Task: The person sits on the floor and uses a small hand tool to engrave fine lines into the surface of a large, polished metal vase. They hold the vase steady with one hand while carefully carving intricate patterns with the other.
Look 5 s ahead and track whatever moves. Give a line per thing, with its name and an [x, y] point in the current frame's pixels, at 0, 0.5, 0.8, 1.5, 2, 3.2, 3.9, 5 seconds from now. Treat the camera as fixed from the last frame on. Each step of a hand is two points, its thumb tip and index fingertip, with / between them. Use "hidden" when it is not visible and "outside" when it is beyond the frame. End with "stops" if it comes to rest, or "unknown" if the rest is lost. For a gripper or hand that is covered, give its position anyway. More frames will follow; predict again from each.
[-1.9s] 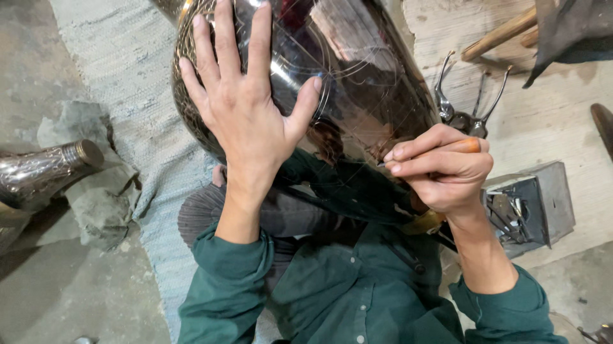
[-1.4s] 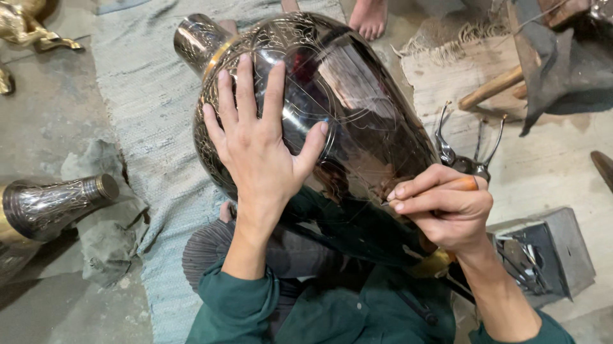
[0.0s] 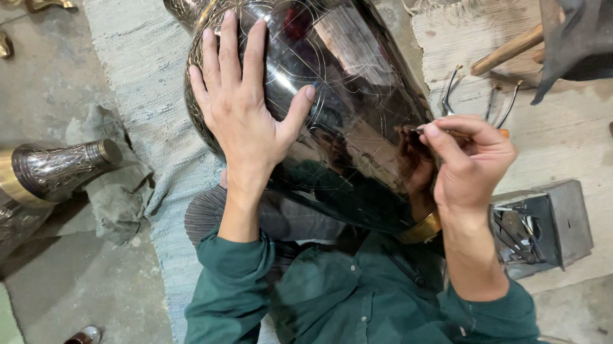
large dark polished metal vase: [330, 119] [339, 113] [340, 106] [340, 96] [338, 96] [338, 94] [343, 95] [338, 97]
orange-handled engraving tool: [462, 132] [452, 134] [451, 133] [451, 131] [448, 130] [452, 136] [454, 138] [441, 135]
right hand: [432, 127]/[441, 124] [422, 122]/[431, 117] [419, 123]/[428, 119] [417, 121]/[426, 119] [415, 119]/[423, 117] [420, 126]/[429, 124] [421, 126]/[431, 124] [406, 129]/[416, 125]

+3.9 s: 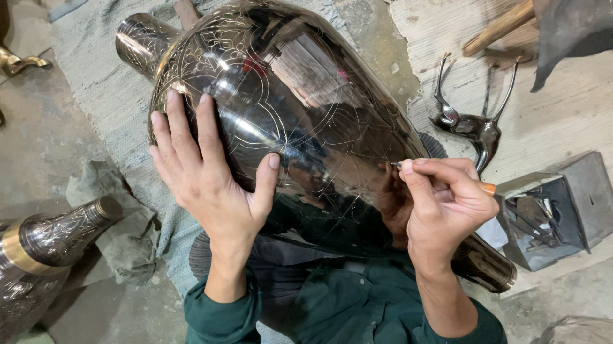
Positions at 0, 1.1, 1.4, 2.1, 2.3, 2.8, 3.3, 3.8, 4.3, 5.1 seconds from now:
large dark polished metal vase: [311, 148] [306, 152] [305, 151] [298, 153] [296, 153] [294, 152] [293, 152] [292, 153] [293, 153] [307, 157]
orange-handled engraving tool: [443, 177] [428, 175] [428, 174] [422, 176] [421, 179] [418, 182] [418, 181] [416, 184] [418, 186] [456, 227]
left hand: [275, 149]/[205, 100] [275, 148]/[203, 97] [275, 147]/[202, 95] [274, 146]/[200, 94] [275, 147]/[199, 95] [274, 146]/[199, 94] [274, 145]/[199, 96] [272, 145]/[198, 97] [272, 148]/[196, 102] [259, 147]/[185, 95]
right hand: [405, 163]/[415, 162] [389, 167]/[399, 165] [389, 167]/[397, 166] [382, 173]/[392, 174] [382, 174]/[391, 179] [379, 178]/[387, 181] [378, 180]/[388, 183] [376, 182]/[385, 186] [375, 183]/[385, 188] [434, 258]/[426, 234]

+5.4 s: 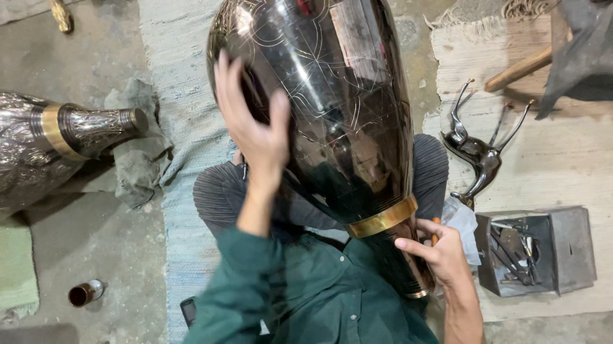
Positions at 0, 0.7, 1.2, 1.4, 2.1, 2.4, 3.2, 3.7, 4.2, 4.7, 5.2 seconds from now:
large dark polished metal vase: [330, 105] [317, 86] [315, 79] [314, 79] [307, 76] stops
orange-handled engraving tool: [436, 232] [415, 247] [384, 129] [337, 96] [326, 97] [327, 97] [323, 100] [326, 101] [328, 104] [332, 107] [337, 111]
left hand: [285, 98]/[240, 68] [324, 249]/[367, 244] [331, 244]/[375, 247] [333, 242]/[374, 245] [332, 239]/[369, 240] [332, 240]/[367, 240] [329, 241]/[363, 241] stops
right hand: [401, 242]/[405, 223] [385, 259]/[383, 229] [348, 133]/[352, 121] [309, 108]/[305, 101] [304, 109]/[296, 110] [305, 108]/[298, 111] [304, 115]/[299, 122] [307, 118]/[298, 123] [312, 123]/[302, 128] [315, 124]/[307, 131] [321, 129]/[315, 137]

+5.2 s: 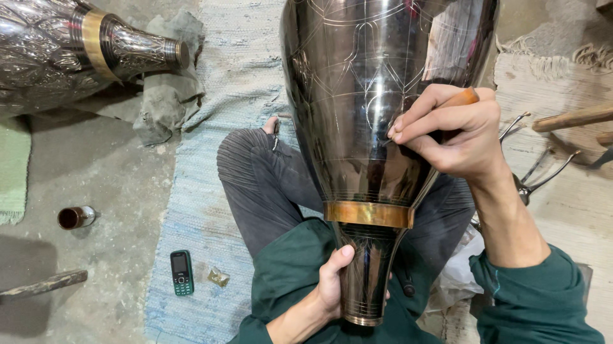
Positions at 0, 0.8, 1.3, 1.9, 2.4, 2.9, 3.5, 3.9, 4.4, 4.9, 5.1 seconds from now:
orange-handled engraving tool: [434, 117] [440, 130] [444, 135] [482, 109] [482, 113] [483, 116] [485, 123] [484, 127] [482, 130] [481, 138] [483, 136]
right hand: [405, 129]/[400, 135] [408, 142]/[408, 149] [412, 149]/[412, 155] [447, 103]/[465, 92] [446, 105]/[458, 107] [446, 108]/[459, 118] [449, 113]/[460, 122] [449, 116]/[459, 127] [447, 118]/[459, 130] stops

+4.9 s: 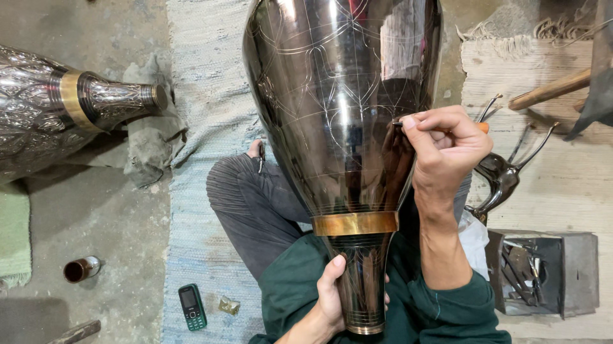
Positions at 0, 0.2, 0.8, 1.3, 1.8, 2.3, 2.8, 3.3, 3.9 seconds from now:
orange-handled engraving tool: [441, 125] [442, 123] [441, 130] [439, 138] [437, 145] [431, 150] [425, 160] [418, 171] [413, 170]
right hand: [409, 117]/[420, 128] [409, 116]/[421, 125] [409, 120]/[421, 133] [408, 128]/[417, 141] [404, 135]/[413, 148] [398, 140]/[408, 153] [391, 148]/[401, 161] [382, 158]/[393, 170] [378, 161]/[388, 171]

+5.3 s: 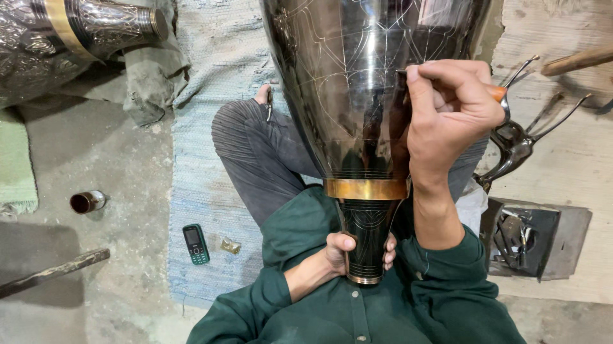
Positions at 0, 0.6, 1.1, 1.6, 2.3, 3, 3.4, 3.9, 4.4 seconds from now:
right hand: [413, 67]/[420, 70] [414, 67]/[421, 72] [413, 68]/[420, 73] [410, 68]/[417, 76] [402, 73]/[408, 81] [404, 75]/[409, 81] [398, 76]/[406, 84] [399, 79]/[406, 88] [396, 85]/[406, 95]

